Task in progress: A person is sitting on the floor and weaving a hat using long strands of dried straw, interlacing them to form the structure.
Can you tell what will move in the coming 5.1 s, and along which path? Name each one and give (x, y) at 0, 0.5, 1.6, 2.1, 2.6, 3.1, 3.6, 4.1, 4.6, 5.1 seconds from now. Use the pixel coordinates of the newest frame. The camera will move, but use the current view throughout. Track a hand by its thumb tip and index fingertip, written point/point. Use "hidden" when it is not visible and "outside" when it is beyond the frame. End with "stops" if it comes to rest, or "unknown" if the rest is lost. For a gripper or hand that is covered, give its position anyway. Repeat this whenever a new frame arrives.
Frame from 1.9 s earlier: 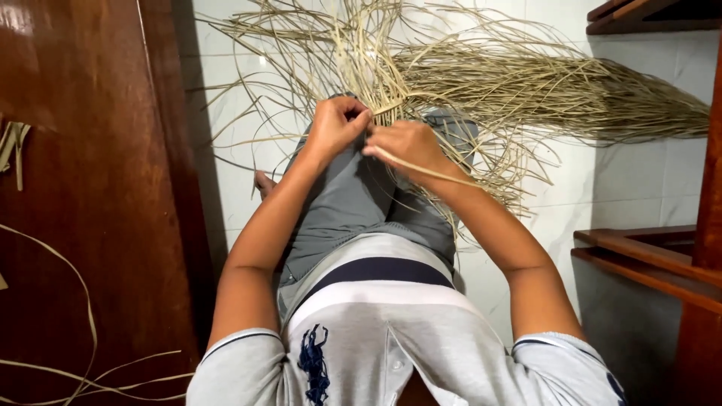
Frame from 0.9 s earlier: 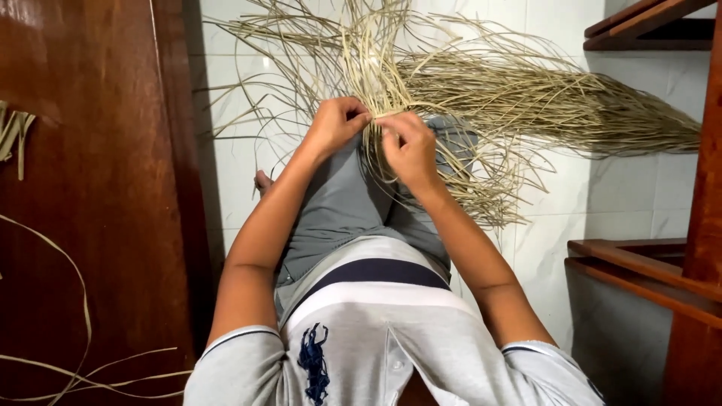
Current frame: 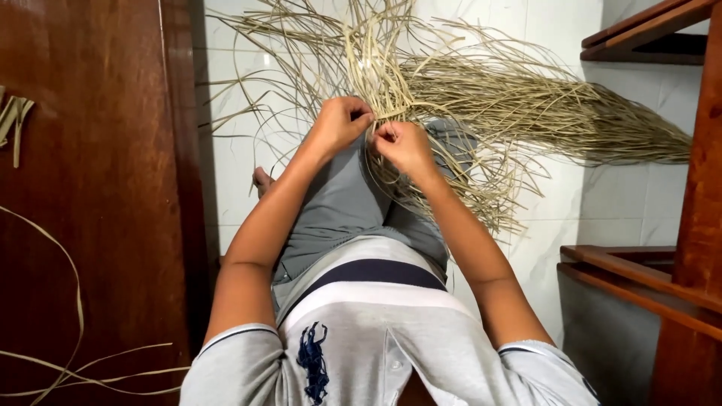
right hand: (374, 141)/(377, 142) (374, 85)/(377, 83) (377, 142)/(382, 137) (435, 79)/(435, 74) (382, 131)/(389, 130) (386, 137)/(389, 128) (387, 104)/(387, 114) (376, 108)/(384, 108) (375, 145)/(387, 123) (380, 127)/(386, 122)

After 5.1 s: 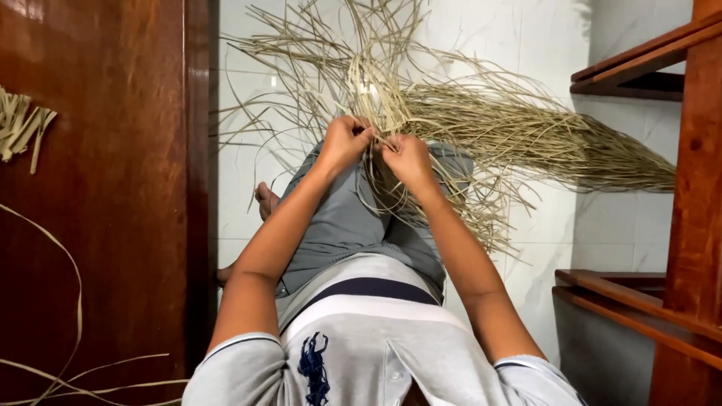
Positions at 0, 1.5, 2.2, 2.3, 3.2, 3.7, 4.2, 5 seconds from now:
left hand: (374, 132)/(370, 135) (374, 135)/(369, 135) (373, 137)/(371, 134) (374, 135)/(372, 132) (377, 132)/(371, 128) (383, 141)/(374, 137) (369, 117)/(366, 110) (376, 128)/(365, 133)
right hand: (381, 149)/(387, 145) (381, 129)/(377, 124) (382, 133)/(384, 128) (386, 125)/(391, 120) (376, 136)/(381, 127) (374, 158)/(383, 156) (428, 115)/(436, 116) (384, 121)/(382, 135)

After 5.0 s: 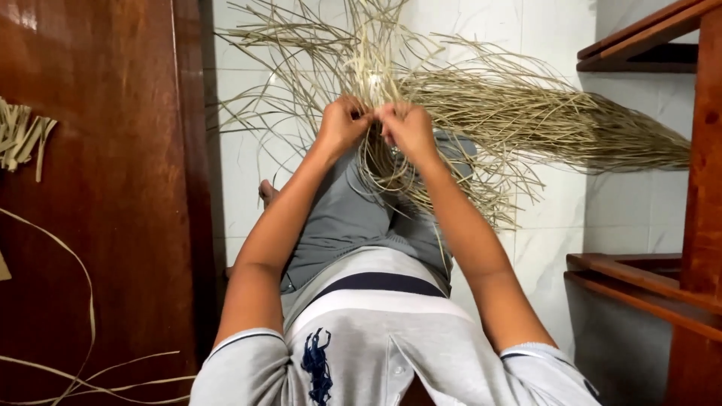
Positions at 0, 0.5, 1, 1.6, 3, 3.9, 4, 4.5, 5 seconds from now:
partly woven straw hat piece: (378, 115) (377, 114) (378, 113) (378, 116) (388, 111) (380, 97) (382, 95) (382, 100) (377, 110)
left hand: (375, 117)/(364, 123) (373, 119)/(367, 116) (371, 119)/(368, 115) (380, 109)/(365, 117) (382, 107)/(370, 114) (378, 100)/(365, 103) (378, 98)/(369, 99) stops
right hand: (382, 109)/(381, 124) (375, 114)/(377, 108) (380, 117)/(387, 112) (368, 149)/(387, 141) (381, 119)/(394, 128) (385, 99)/(390, 94) (384, 96)/(388, 92) (383, 95)/(388, 88) (385, 137)/(407, 136)

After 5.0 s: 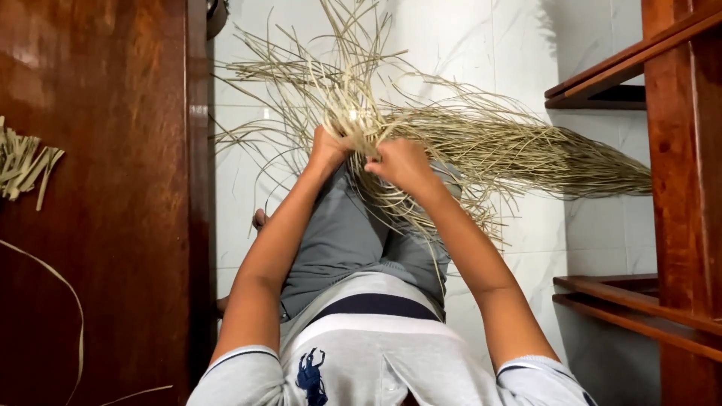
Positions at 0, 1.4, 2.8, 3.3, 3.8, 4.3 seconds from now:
right hand: (369, 167)/(391, 166) (371, 98)/(378, 99) (368, 138)/(371, 148) (366, 133)/(382, 128) (358, 140)/(382, 144) (371, 135)/(373, 149)

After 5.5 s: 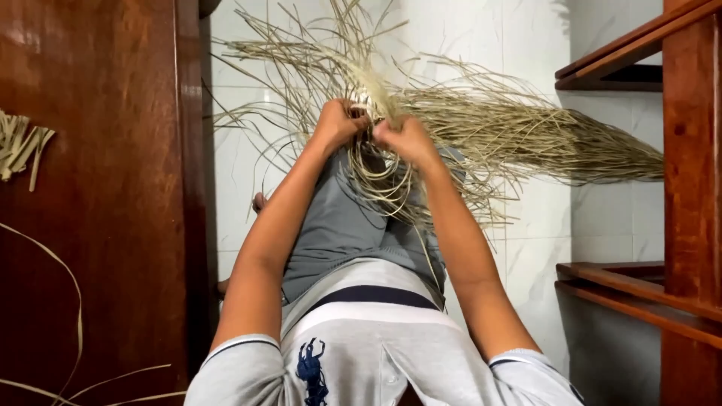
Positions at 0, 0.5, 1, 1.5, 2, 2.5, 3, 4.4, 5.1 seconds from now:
left hand: (370, 121)/(362, 122) (373, 122)/(362, 120) (369, 127)/(357, 120) (387, 132)/(368, 144) (357, 82)/(360, 80) (290, 78)/(331, 76) (336, 156)/(331, 115) (371, 118)/(366, 121) (381, 131)/(366, 133)
right hand: (368, 129)/(377, 137) (379, 111)/(384, 111) (356, 142)/(380, 142) (696, 208)/(720, 189) (377, 180)/(373, 151) (357, 171)/(393, 136) (335, 185)/(377, 139) (366, 164)/(377, 138) (348, 167)/(347, 158)

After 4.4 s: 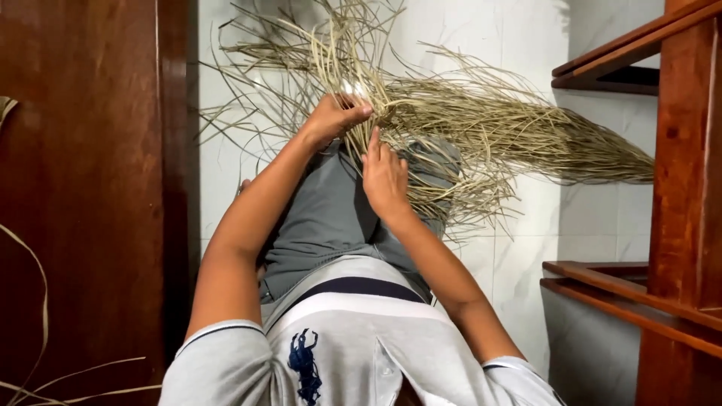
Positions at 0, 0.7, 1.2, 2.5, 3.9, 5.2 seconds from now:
left hand: (374, 108)/(368, 110) (381, 122)/(365, 124) (383, 128)/(370, 128) (361, 118)/(361, 107) (365, 126)/(362, 132) (357, 112)/(359, 119)
right hand: (364, 155)/(378, 129) (346, 157)/(344, 148) (341, 153)/(337, 159) (373, 101)/(370, 97) (362, 102)/(362, 87) (372, 100)/(372, 93)

